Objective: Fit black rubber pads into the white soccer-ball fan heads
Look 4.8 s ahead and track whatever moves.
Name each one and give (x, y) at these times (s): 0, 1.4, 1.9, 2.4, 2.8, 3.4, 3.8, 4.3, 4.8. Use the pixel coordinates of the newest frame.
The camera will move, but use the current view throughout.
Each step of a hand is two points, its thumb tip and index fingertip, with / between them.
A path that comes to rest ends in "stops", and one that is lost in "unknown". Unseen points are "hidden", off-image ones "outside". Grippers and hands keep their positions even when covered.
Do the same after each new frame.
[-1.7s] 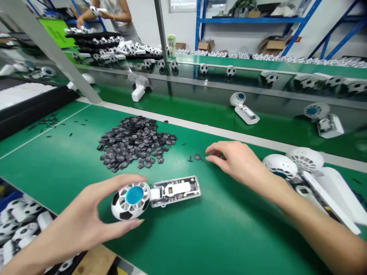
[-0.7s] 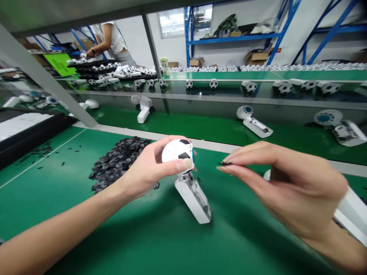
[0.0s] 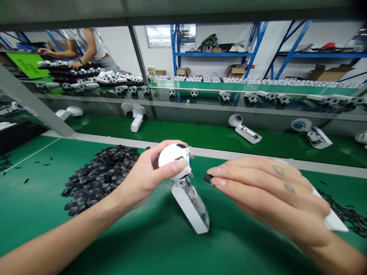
white soccer-ball handheld fan: (182, 182) (183, 181) (175, 177) (183, 141) (185, 149) (180, 144) (184, 146) (189, 148) (190, 148)
black rubber pad: (208, 179) (209, 158) (212, 152) (222, 148) (194, 169) (184, 170) (185, 174) (186, 179) (184, 176)
left hand: (190, 159)/(187, 149) (183, 152)/(183, 154) (184, 178)/(179, 174) (177, 142)/(174, 140) (180, 151)/(188, 154) (197, 170)/(186, 160) (191, 167)/(187, 159) (200, 179)/(193, 167) (199, 178)/(190, 165)
right hand: (229, 187)/(210, 198) (218, 157)/(209, 163) (217, 153)/(211, 157) (226, 149)/(227, 157) (188, 168)/(201, 176) (192, 175)/(185, 183) (195, 163)/(195, 165) (176, 205)/(178, 152) (176, 202)/(180, 155)

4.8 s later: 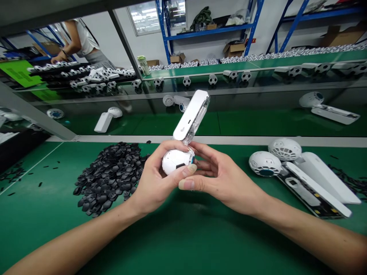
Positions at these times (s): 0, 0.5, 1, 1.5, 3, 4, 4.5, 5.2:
white soccer-ball handheld fan: (185, 137) (168, 129) (104, 141) (117, 145) (149, 158) (163, 177) (162, 178) (190, 115)
white soccer-ball handheld fan: (290, 182) (290, 182) (290, 182) (290, 182) (290, 182) (290, 182) (290, 182) (278, 174)
left hand: (196, 166)/(186, 154) (163, 141)/(162, 136) (92, 150)/(101, 149) (109, 155)/(121, 149) (144, 192)/(142, 173) (124, 206)/(138, 192) (121, 207)/(137, 195) (196, 113)/(190, 110)
right hand: (173, 193)/(176, 145) (184, 166)/(181, 148) (157, 172)/(154, 173) (159, 177)/(159, 176) (120, 195)/(146, 191) unknown

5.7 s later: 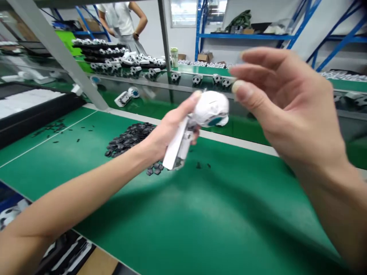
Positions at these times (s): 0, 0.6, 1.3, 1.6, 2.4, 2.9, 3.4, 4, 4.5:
white soccer-ball handheld fan: (194, 127) (127, 130) (170, 158) (168, 156) (157, 155) (155, 156) (117, 130) (104, 129) (107, 129)
black rubber pad: hidden hidden (190, 136) (179, 146) (169, 158) (165, 160) hidden hidden hidden
left hand: (209, 93)/(209, 115) (155, 119)/(153, 128) (179, 142)/(178, 142) (171, 143)/(170, 139) (171, 156)/(171, 144) (180, 158)/(169, 148) (139, 118)/(133, 118) (146, 124)/(136, 114) (137, 121)/(135, 116)
right hand: (220, 103)/(223, 78) (171, 168)/(174, 171) (185, 139)/(190, 138) (171, 150)/(180, 148) (162, 164)/(176, 169) (169, 166)/(167, 171) (184, 148)/(185, 157) (176, 163)/(174, 165) (173, 162)/(175, 163)

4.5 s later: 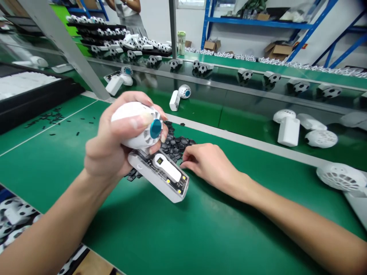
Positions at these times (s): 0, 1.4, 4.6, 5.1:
white soccer-ball handheld fan: (149, 150) (199, 189) hidden hidden
black rubber pad: (182, 163) (193, 174) hidden hidden
left hand: (158, 118)/(154, 110) (197, 154)/(197, 157) unknown
right hand: (185, 162)/(188, 164) (195, 175)/(199, 180) unknown

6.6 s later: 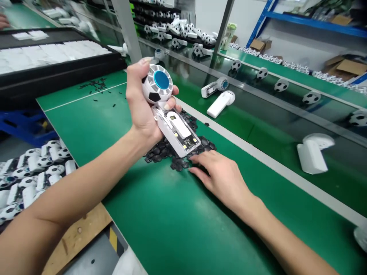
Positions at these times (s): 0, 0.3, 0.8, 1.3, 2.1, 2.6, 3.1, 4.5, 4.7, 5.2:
white soccer-ball handheld fan: (167, 111) (177, 122) (207, 139) (225, 161) (217, 181) (218, 193) (216, 186) (216, 199) (215, 223) (209, 206)
black rubber pad: (154, 97) (166, 109) hidden hidden hidden hidden hidden hidden hidden hidden
black rubber pad: hidden hidden hidden hidden (242, 193) (232, 201) (232, 196) (237, 208) (243, 249) (232, 229)
left hand: (148, 53)/(160, 75) (172, 67)/(176, 91) (221, 129)/(209, 110) (245, 189)/(230, 152) (233, 220)/(237, 160) (262, 247)/(240, 182) (251, 232)/(239, 171) (252, 204)/(234, 195) (253, 238)/(248, 224) (239, 215)/(251, 209)
right hand: (191, 167)/(189, 161) (189, 161)/(185, 168) (247, 159)/(247, 168) (253, 165)/(240, 170) (233, 206)/(251, 204) (216, 213)/(239, 214) (221, 211)/(234, 203) (229, 165)/(233, 177) (223, 139)/(220, 144) (210, 145)/(212, 147)

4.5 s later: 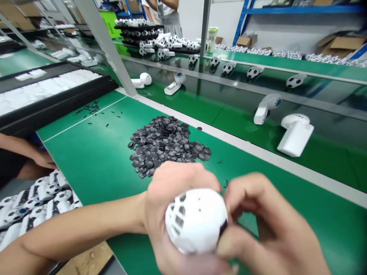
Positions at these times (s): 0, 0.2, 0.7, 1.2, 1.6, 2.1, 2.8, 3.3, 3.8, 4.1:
white soccer-ball handheld fan: (196, 220) (193, 252) (186, 231) (188, 162) (195, 141) (232, 149) (213, 144) (182, 110) (180, 111) (186, 116)
black rubber pad: (222, 228) outside (211, 259) (195, 149) (167, 133) hidden hidden hidden hidden hidden
black rubber pad: hidden (207, 151) (206, 150) (244, 178) (289, 149) (237, 178) (212, 174) (179, 129) hidden hidden
left hand: (229, 227)/(221, 211) (230, 273)/(236, 247) (218, 240)/(237, 229) (199, 153)/(189, 160) (183, 161)/(192, 143) (221, 166)/(232, 162) (229, 180)/(213, 163) (196, 131)/(180, 119) (167, 105)/(173, 107) (177, 117)/(182, 106)
right hand: (212, 176)/(224, 186) (217, 143)/(215, 147) (207, 150)/(209, 152) (276, 198)/(249, 195) (293, 154)/(288, 158) (231, 187)/(251, 176) (227, 186)/(236, 188) (222, 149)/(216, 148) (213, 145)/(213, 149) (212, 140)/(213, 148)

